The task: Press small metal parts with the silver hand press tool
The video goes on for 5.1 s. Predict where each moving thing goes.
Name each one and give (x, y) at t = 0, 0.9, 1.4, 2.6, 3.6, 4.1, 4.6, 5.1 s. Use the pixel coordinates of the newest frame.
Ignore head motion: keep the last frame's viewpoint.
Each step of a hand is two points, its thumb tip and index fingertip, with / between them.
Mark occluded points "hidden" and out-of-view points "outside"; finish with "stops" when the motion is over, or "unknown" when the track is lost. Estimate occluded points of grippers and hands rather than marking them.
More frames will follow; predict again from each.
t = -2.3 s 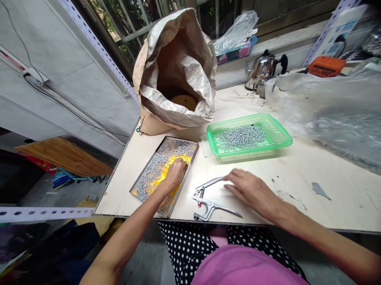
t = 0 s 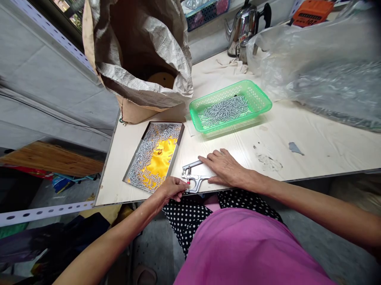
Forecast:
silver hand press tool: (198, 177) (207, 171) (203, 160) (198, 175) (195, 173) (199, 174) (199, 162) (211, 155)
left hand: (194, 185)/(185, 191) (214, 173)/(209, 164) (209, 168)/(209, 159) (229, 195)/(224, 178) (230, 197)/(224, 177) (231, 194)/(227, 171) (213, 171)/(218, 168) (223, 169)/(226, 160)
right hand: (209, 179)/(200, 159) (216, 169)/(215, 163) (210, 168)/(213, 155) (187, 175)/(190, 178) (218, 119)/(214, 113) (212, 149)/(208, 147) (221, 126)/(217, 126) (214, 143)/(214, 145)

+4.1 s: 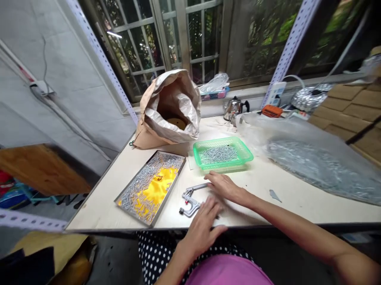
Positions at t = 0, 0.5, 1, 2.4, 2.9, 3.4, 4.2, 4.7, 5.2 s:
silver hand press tool: (196, 203) (198, 192) (208, 187) (197, 196) (197, 194) (197, 195) (198, 198) (199, 205) (199, 206)
small metal pin: hidden hidden hidden hidden (183, 187) (189, 199) (189, 206) (190, 212) (190, 214)
left hand: (224, 228)/(221, 203) (209, 203)/(214, 201) (218, 202)/(221, 194) (173, 181)/(174, 182) (183, 188)/(184, 187) (193, 198)/(189, 202) (193, 208)/(190, 210) (193, 216)/(190, 218) (191, 217)/(189, 219)
right hand: (210, 182)/(206, 179) (219, 164)/(215, 164) (213, 176)/(212, 179) (208, 194)/(198, 192) (208, 193)/(199, 191) (207, 193)/(199, 191) (203, 194)/(200, 192) (205, 204)/(199, 182) (208, 211)/(201, 184)

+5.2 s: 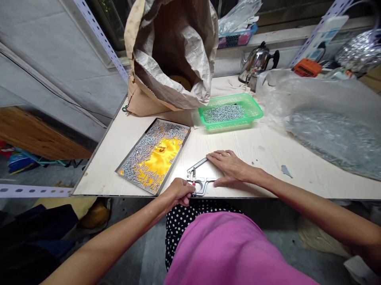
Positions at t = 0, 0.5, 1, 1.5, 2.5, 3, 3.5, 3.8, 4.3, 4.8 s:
silver hand press tool: (204, 180) (202, 177) (202, 178) (211, 173) (197, 177) (203, 169) (203, 170) stops
small metal pin: hidden hidden hidden hidden hidden hidden hidden hidden (194, 171) (195, 180)
left hand: (196, 190)/(194, 192) (194, 187)/(193, 192) (197, 184)/(196, 183) (214, 181)/(212, 167) (214, 197)/(212, 183) (219, 187)/(218, 180) (172, 142)/(170, 146) (172, 140)/(171, 141) (197, 171)/(193, 174) (196, 179)/(194, 185)
right hand: (213, 184)/(206, 158) (210, 179)/(205, 162) (211, 182)/(209, 168) (220, 180)/(215, 168) (191, 180)/(189, 179) (195, 153)/(186, 151) (217, 156)/(211, 154) (216, 175)/(210, 171) (218, 171)/(216, 174) (219, 172)/(217, 175)

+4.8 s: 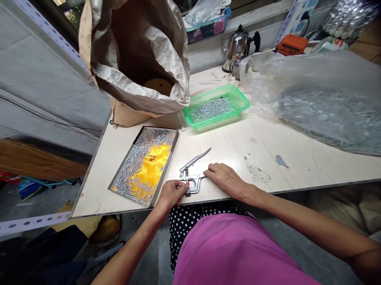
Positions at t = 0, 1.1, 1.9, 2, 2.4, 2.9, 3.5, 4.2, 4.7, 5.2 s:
silver hand press tool: (196, 177) (200, 183) (200, 183) (204, 180) (205, 180) (201, 177) (194, 180) (194, 182) (189, 178) (189, 176)
small metal pin: hidden hidden hidden hidden hidden hidden hidden (170, 160) (177, 193) (175, 196)
left hand: (188, 186)/(186, 192) (193, 193)/(190, 199) (197, 190)/(195, 189) (205, 190)/(203, 176) (210, 184)/(204, 175) (206, 175)/(200, 176) (167, 153)/(169, 156) (169, 161)/(170, 163) (178, 193)/(177, 195) (176, 196)/(176, 197)
right hand: (211, 174)/(209, 178) (203, 163)/(204, 163) (212, 183)/(210, 175) (211, 183)/(208, 173) (208, 180)/(207, 171) (204, 175)/(208, 176) (208, 180)/(199, 174) (208, 180)/(200, 177) (185, 196)/(190, 192) (188, 185)/(189, 187)

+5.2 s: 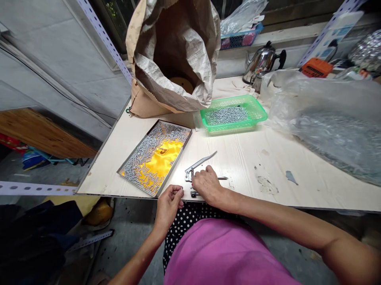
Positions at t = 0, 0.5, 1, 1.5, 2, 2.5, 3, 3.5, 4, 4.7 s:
silver hand press tool: (197, 174) (197, 175) (200, 180) (201, 179) (201, 181) (200, 181) (201, 182) (202, 181) (208, 182) (209, 175)
small metal pin: (182, 189) (181, 186) (188, 185) (191, 187) (191, 190) (191, 189) (192, 189) (192, 190) hidden hidden
left hand: (184, 190)/(183, 191) (185, 188)/(182, 189) (191, 182)/(189, 187) (192, 186)/(189, 192) (193, 189)/(189, 196) (192, 190)/(191, 195) (197, 190)/(191, 194) (195, 189)/(191, 194) (211, 185)/(213, 168) (212, 177)/(209, 174)
right hand: (195, 182)/(196, 184) (189, 188)/(188, 188) (225, 140)/(222, 136) (217, 177)/(215, 181) (216, 181)/(216, 183) (208, 159)/(208, 161) (208, 161)/(209, 162) (212, 184)/(211, 166) (214, 188)/(213, 171) (214, 172)/(216, 175)

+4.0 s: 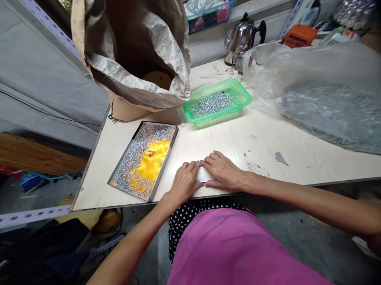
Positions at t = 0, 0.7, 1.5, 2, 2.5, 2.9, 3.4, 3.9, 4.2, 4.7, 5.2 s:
silver hand press tool: (200, 178) (201, 171) (191, 175) (187, 177) (190, 180) stops
small metal pin: hidden hidden hidden hidden hidden hidden (171, 179) (176, 184) (180, 185) (181, 187) (182, 188)
left hand: (203, 181)/(203, 164) (203, 173)/(200, 170) (215, 189)/(210, 174) (153, 183)/(158, 178) (161, 161)/(164, 165) (157, 166)/(159, 170) (169, 179)/(169, 181) (175, 185)/(177, 187) (182, 183)/(178, 188) (187, 187)/(179, 192) (188, 190)/(182, 193)
right hand: (206, 184)/(203, 166) (204, 167)/(207, 169) (194, 153)/(195, 154) (172, 189)/(173, 189) (202, 119)/(200, 115) (201, 180)/(198, 180) (201, 178)/(202, 179) (204, 176)/(202, 179) (206, 177)/(203, 180) (206, 177)/(202, 180) (203, 184)/(191, 156)

